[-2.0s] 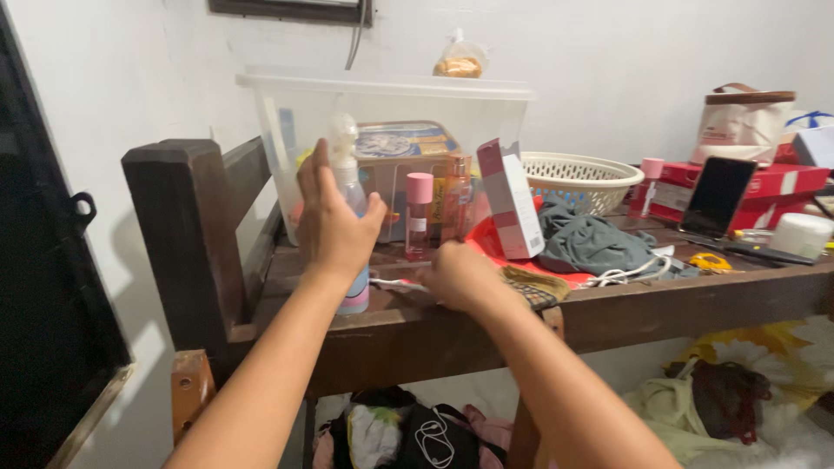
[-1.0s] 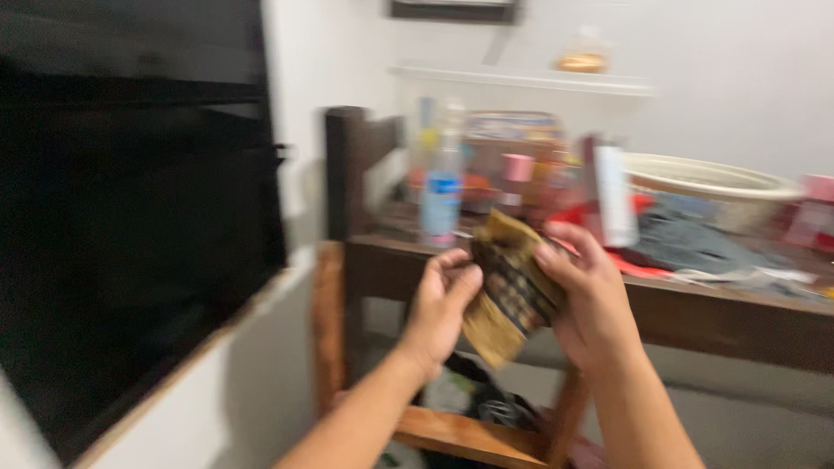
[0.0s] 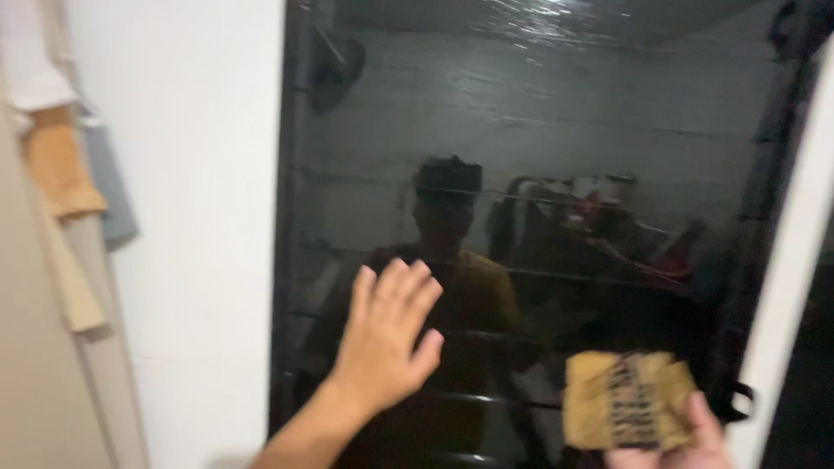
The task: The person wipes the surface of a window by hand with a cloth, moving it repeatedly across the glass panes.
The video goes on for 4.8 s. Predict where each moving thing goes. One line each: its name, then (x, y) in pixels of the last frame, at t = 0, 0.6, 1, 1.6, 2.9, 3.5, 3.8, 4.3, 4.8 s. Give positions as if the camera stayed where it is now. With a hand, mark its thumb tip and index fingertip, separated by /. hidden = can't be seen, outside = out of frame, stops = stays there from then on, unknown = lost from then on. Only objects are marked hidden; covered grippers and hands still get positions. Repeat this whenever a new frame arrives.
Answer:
mustard yellow cloth with checkered stripe: (629, 400) (634, 285) (644, 273) (491, 263) (647, 305) (722, 236) (704, 226) (590, 220) (386, 211)
left hand: (436, 339)/(433, 285) (314, 290)/(293, 228) (326, 295)/(297, 222) (319, 310)/(289, 221) (297, 320)/(261, 239) (309, 326)/(262, 243) (310, 329)/(262, 237) (323, 332)/(280, 241) (332, 325)/(294, 242)
right hand: (693, 397)/(664, 368) (604, 306)/(647, 269) (607, 287)/(652, 254) (454, 275)/(488, 228) (693, 313)/(680, 270) (686, 242)/(710, 197) (655, 237)/(704, 192) (551, 230)/(588, 184) (351, 224)/(375, 169)

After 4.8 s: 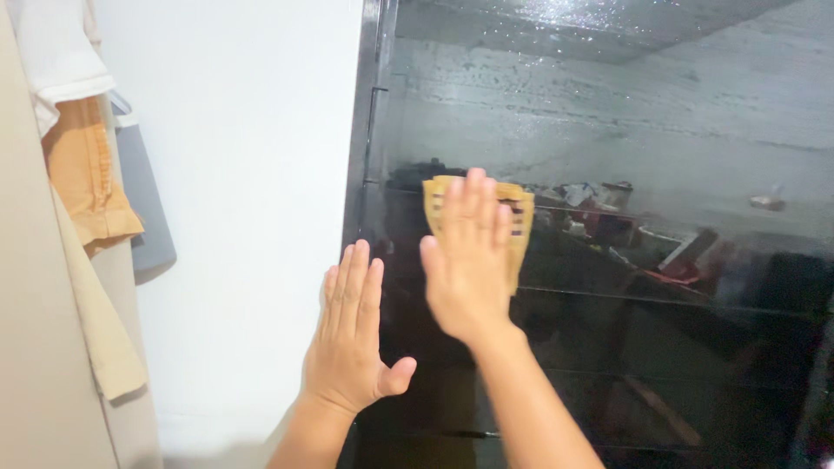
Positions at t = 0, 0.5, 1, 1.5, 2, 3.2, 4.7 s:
mustard yellow cloth with checkered stripe: (478, 227) (378, 207) (748, 262) (830, 185) (820, 185) (382, 148) (696, 164)
left hand: (419, 357)/(372, 261) (394, 362)/(329, 254) (379, 355)/(336, 259) (382, 361)/(326, 262) (393, 369)/(340, 264) (383, 239)/(326, 130) (409, 245)/(351, 122)
right hand: (430, 241)/(461, 179) (380, 216)/(377, 191) (813, 263)/(788, 216) (781, 208)/(813, 149) (759, 201)/(812, 153) (348, 169)/(353, 115) (638, 183)/(684, 133)

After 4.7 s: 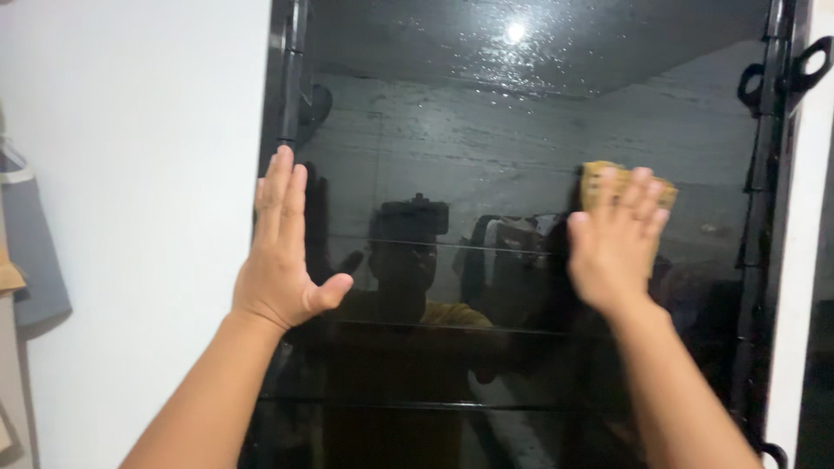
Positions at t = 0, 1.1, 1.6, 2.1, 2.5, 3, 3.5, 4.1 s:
mustard yellow cloth with checkered stripe: (627, 198) (480, 246) (781, 278) (713, 284) (545, 265) (335, 258) (354, 266) (811, 345)
left hand: (353, 278)/(300, 165) (318, 289)/(268, 175) (298, 316)/(251, 203) (302, 337)/(261, 214) (324, 337)/(291, 224) (300, 339)/(267, 225) (298, 338)/(268, 225) (303, 362)/(266, 248)
right hand: (579, 216)/(614, 170) (543, 255)/(510, 203) (775, 294)/(782, 251) (657, 291)/(693, 243) (493, 281)/(525, 224) (286, 275)/(309, 214) (393, 261)/(354, 230) (825, 354)/(796, 315)

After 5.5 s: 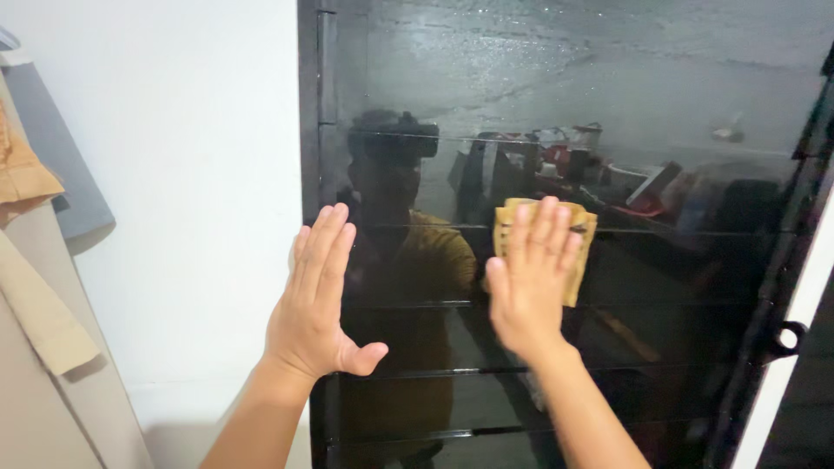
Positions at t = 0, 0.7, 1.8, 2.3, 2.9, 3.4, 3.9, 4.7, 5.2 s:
mustard yellow cloth with checkered stripe: (545, 245) (707, 281) (780, 255) (724, 251) (632, 264) (628, 251) (620, 241) (486, 267) (429, 280)
left hand: (394, 341)/(348, 226) (403, 328)/(353, 228) (432, 324)/(381, 224) (413, 322)/(362, 224) (404, 321)/(362, 223) (406, 321)/(363, 228) (388, 323)/(354, 228) (375, 328)/(332, 231) (361, 321)/(326, 236)
right hand: (494, 260)/(526, 205) (763, 299)/(749, 253) (775, 259)/(786, 239) (698, 262)/(720, 257) (631, 290)/(631, 260) (616, 282)/(617, 248) (604, 266)/(605, 241) (494, 296)/(483, 260) (450, 315)/(426, 277)

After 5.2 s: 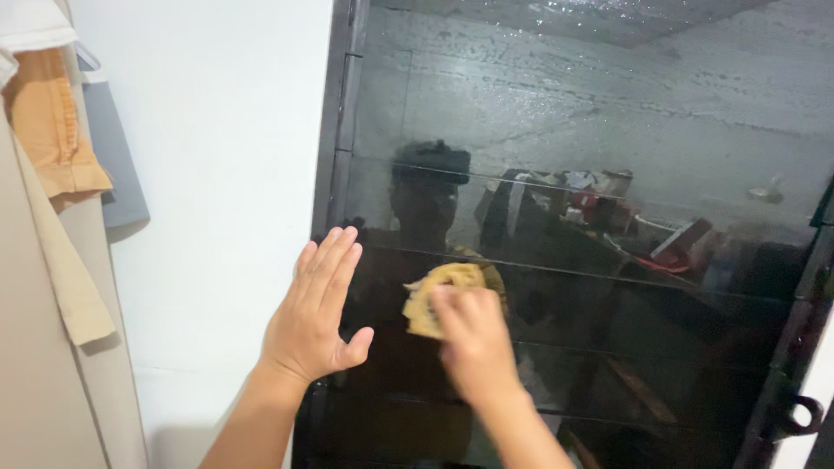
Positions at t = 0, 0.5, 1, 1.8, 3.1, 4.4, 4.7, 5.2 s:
mustard yellow cloth with checkered stripe: (443, 297) (410, 305) (369, 301) (389, 222) (463, 315) (754, 323) (627, 320) (743, 327)
left hand: (377, 325)/(355, 246) (361, 311)/(345, 240) (372, 347)/(342, 238) (376, 346)/(342, 240) (383, 347)/(349, 240) (420, 373)/(378, 282) (569, 402)/(552, 318) (602, 380)/(579, 296)
right hand: (459, 332)/(440, 294) (425, 331)/(405, 293) (368, 334)/(355, 312) (399, 259)/(379, 222) (476, 341)/(453, 321) (728, 336)/(732, 306) (638, 354)/(633, 311) (727, 355)/(731, 319)

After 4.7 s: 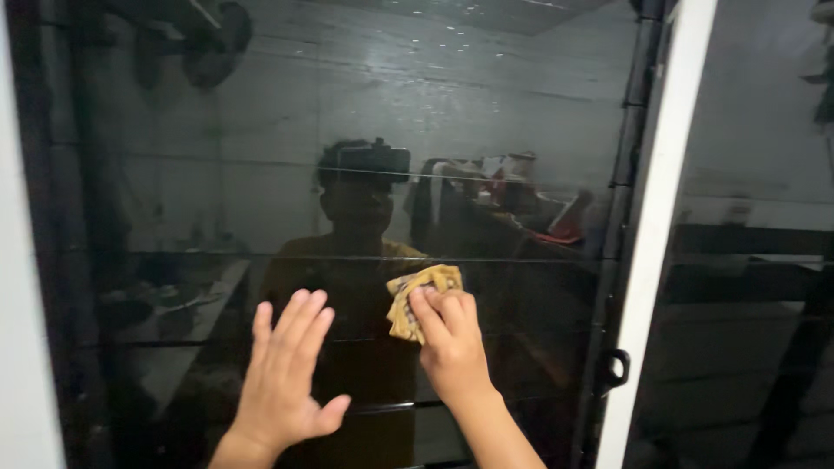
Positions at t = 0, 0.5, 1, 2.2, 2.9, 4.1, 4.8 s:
mustard yellow cloth with checkered stripe: (422, 300) (525, 290) (564, 289) (552, 228) (478, 233) (502, 228) (535, 212)
left hand: (354, 394)/(325, 312) (396, 363)/(363, 284) (401, 371)/(366, 288) (395, 371)/(363, 290) (393, 369)/(358, 292) (390, 372)/(355, 293) (372, 367)/(343, 280)
right hand: (439, 331)/(420, 291) (518, 318)/(512, 284) (551, 312)/(550, 284) (550, 267)/(537, 238) (484, 259)/(473, 236) (511, 256)/(499, 229) (529, 231)/(521, 209)

